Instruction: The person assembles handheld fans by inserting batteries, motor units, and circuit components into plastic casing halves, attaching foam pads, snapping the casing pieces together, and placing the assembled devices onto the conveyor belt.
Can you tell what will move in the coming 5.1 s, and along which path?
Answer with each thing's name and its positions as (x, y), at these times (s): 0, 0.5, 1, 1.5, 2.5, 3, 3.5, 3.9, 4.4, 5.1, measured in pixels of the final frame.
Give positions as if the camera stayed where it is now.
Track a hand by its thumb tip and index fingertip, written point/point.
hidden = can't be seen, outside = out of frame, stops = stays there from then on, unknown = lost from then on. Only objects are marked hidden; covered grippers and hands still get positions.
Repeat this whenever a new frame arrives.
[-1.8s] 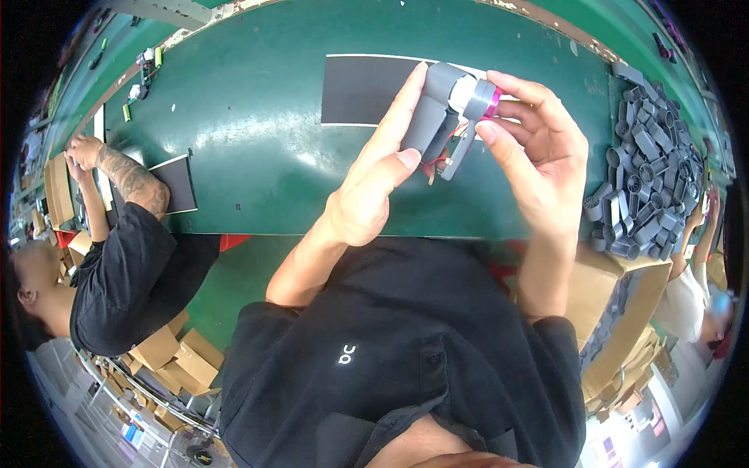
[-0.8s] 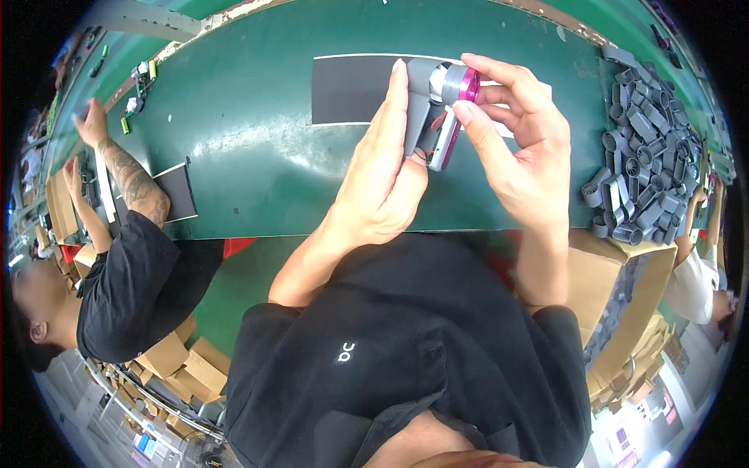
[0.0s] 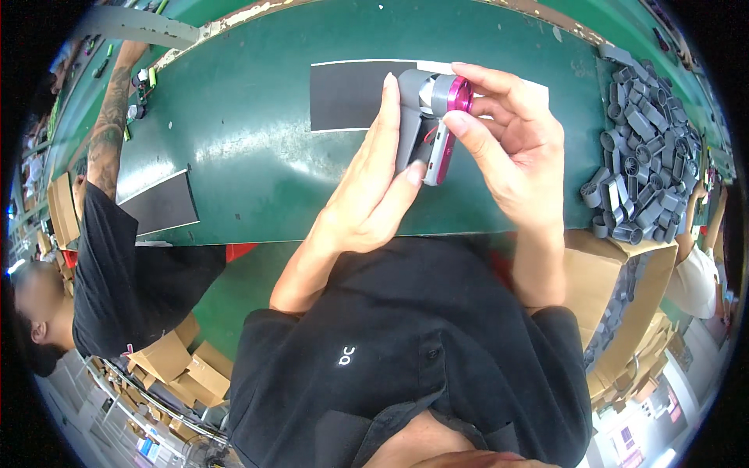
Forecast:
grey and magenta handheld fan: (428, 121) (419, 112) (422, 112) (451, 136) (409, 97) (391, 78) (388, 32) outside outside outside
left hand: (409, 165)/(389, 78) (414, 150)/(393, 67) (420, 150)/(399, 68) (440, 164)/(442, 107) (388, 101)/(424, 100) (392, 94)/(398, 73) (384, 47)/(389, 36) outside outside (469, 6)/(464, 3)
right hand: (448, 120)/(456, 67) (447, 119)/(458, 64) (449, 120)/(458, 69) (486, 67)/(456, 86) (534, 56)/(489, 50) (505, 64)/(472, 71) (478, 34)/(466, 41) (454, 43)/(458, 44) (460, 41)/(460, 43) (478, 33)/(471, 33)

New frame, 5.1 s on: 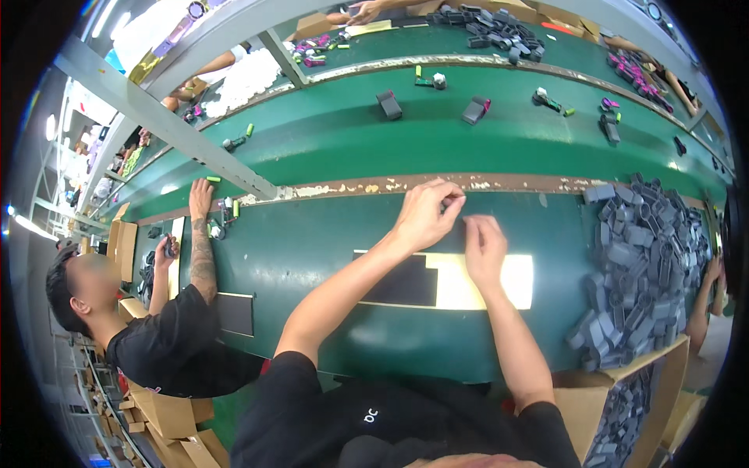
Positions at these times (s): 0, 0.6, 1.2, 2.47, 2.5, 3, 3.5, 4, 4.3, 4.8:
left hand: (461, 200)/(459, 196) (452, 247)/(445, 241) (448, 256)/(440, 253) (437, 248)/(411, 266) (440, 247)/(414, 266) (447, 252)/(427, 270) (448, 249)/(429, 269) (441, 254)/(435, 262) (437, 255)/(411, 271) (432, 245)/(404, 265)
right hand: (471, 220)/(468, 219) (463, 238)/(452, 243) (454, 243)/(451, 253) (463, 241)/(472, 259) (465, 240)/(474, 259) (469, 239)/(473, 258) (525, 230)/(518, 255) (542, 307)/(545, 310) (544, 316)/(547, 314) (511, 326)/(521, 315)

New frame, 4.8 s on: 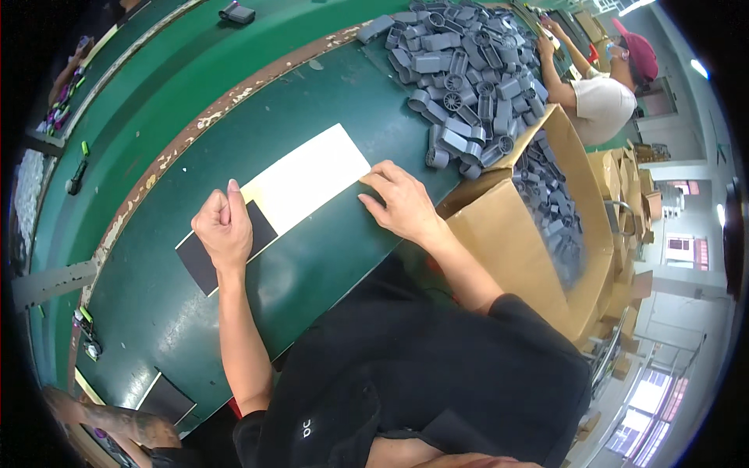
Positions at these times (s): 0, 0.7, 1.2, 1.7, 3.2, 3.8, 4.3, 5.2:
grey plastic fan casing half: (438, 146) (421, 108) (413, 112) (367, 108) (233, 169) stops
magenta fan motor unit with wired green battery: (77, 175) (77, 175) (77, 175) (77, 175) (77, 175) (127, 104) (136, 104) (333, 253)
left hand: (231, 183)/(221, 223) (231, 187)/(220, 225) (233, 186)/(223, 223) (229, 187)/(221, 226) (217, 178)/(218, 207) (217, 171)/(219, 195) (224, 169)/(226, 192) (175, 187)/(180, 224)
right hand: (366, 193)/(367, 177) (416, 125)/(431, 103) (415, 118)/(419, 107) (370, 115)/(374, 104) (244, 170)/(236, 147) (150, 89)/(127, 84) (149, 100)/(151, 89) (332, 210)/(323, 201)

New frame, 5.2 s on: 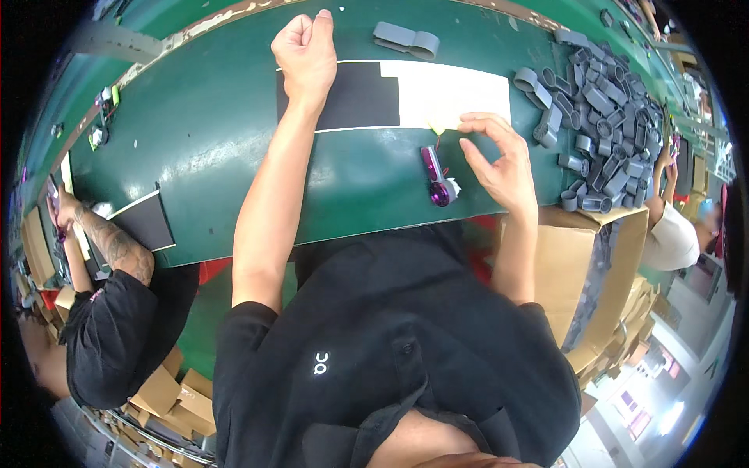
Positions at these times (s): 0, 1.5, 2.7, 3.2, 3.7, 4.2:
grey plastic fan casing half: (406, 40) (364, 54) (380, 64) stops
magenta fan motor unit with wired green battery: (438, 178) (401, 108) (402, 115) (396, 117) (383, 122) (381, 124)
left hand: (327, 13)/(305, 48) (393, 93)/(350, 26) (391, 98)/(352, 35) (385, 93)/(352, 35) (373, 93)/(350, 32) (367, 90)/(346, 29)
right hand: (466, 142)/(465, 128) (401, 82)/(401, 73) (401, 76)/(399, 67) (393, 89)/(403, 79) (386, 108)/(393, 101) (388, 115)/(376, 88)

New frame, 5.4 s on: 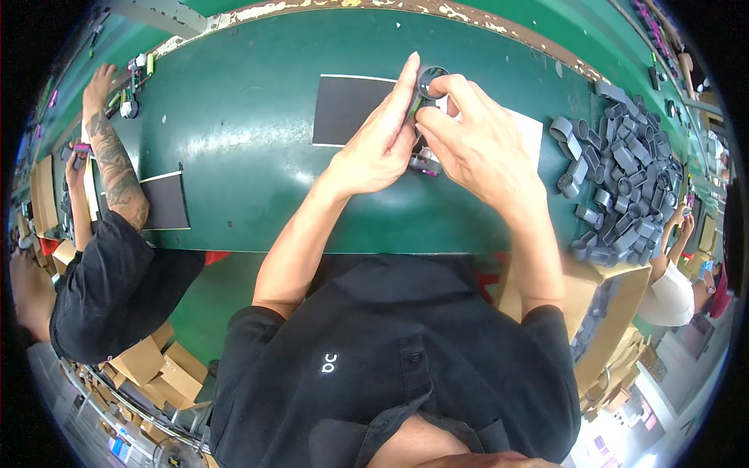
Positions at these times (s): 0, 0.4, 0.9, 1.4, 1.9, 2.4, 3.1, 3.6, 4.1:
grey plastic fan casing half: (426, 97) (425, 97) (423, 100) (427, 100) (411, 87) (418, 101) (418, 88) (428, 100) (426, 94)
small black foam pad: hidden hidden hidden hidden hidden (438, 123) (440, 112) (498, 110) (496, 123)
left hand: (406, 124)/(409, 57) (410, 126)/(414, 61) (418, 143)/(415, 61) (412, 137)/(411, 64) (403, 119)/(395, 55) (410, 139)/(404, 76) (412, 117)/(399, 56) (432, 125)/(419, 53) (422, 132)/(416, 46)
right hand: (429, 132)/(431, 122) (448, 130)/(425, 115) (449, 135)/(422, 116) (454, 132)/(430, 115) (495, 110)/(486, 92) (442, 134)/(446, 121) (446, 117)/(455, 115) (504, 120)/(509, 111) (503, 138)/(508, 130)

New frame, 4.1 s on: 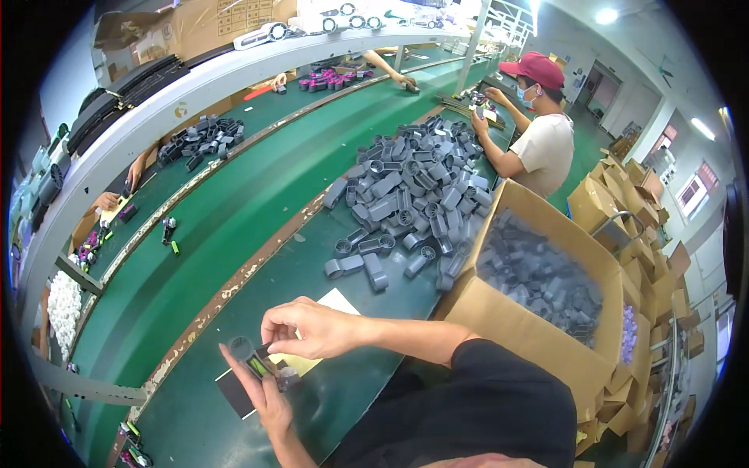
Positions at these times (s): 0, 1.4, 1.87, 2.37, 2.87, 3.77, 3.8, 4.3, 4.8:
grey plastic fan casing half: (250, 359) (242, 356) (242, 354) (243, 353) (240, 358) (251, 355) (251, 354) (252, 350) (232, 365)
small black foam pad: (264, 350) (256, 371) (254, 367) (253, 365) (249, 369) hidden hidden hidden (238, 370)
left hand: (269, 375)/(223, 344) (266, 378)/(210, 354) (266, 373)/(212, 354) (264, 366)/(214, 353) (259, 363)/(217, 354) (266, 373)/(225, 349) (266, 373)/(226, 349) (262, 366)/(221, 345) (234, 387)/(213, 349)
right hand: (272, 352)/(274, 343) (258, 363)/(259, 356) (254, 357)/(253, 352) (253, 356)/(253, 353) (255, 364)/(246, 355) (254, 365)/(238, 340) (254, 364)/(238, 341) (254, 357)/(240, 341) (296, 381)/(279, 367)

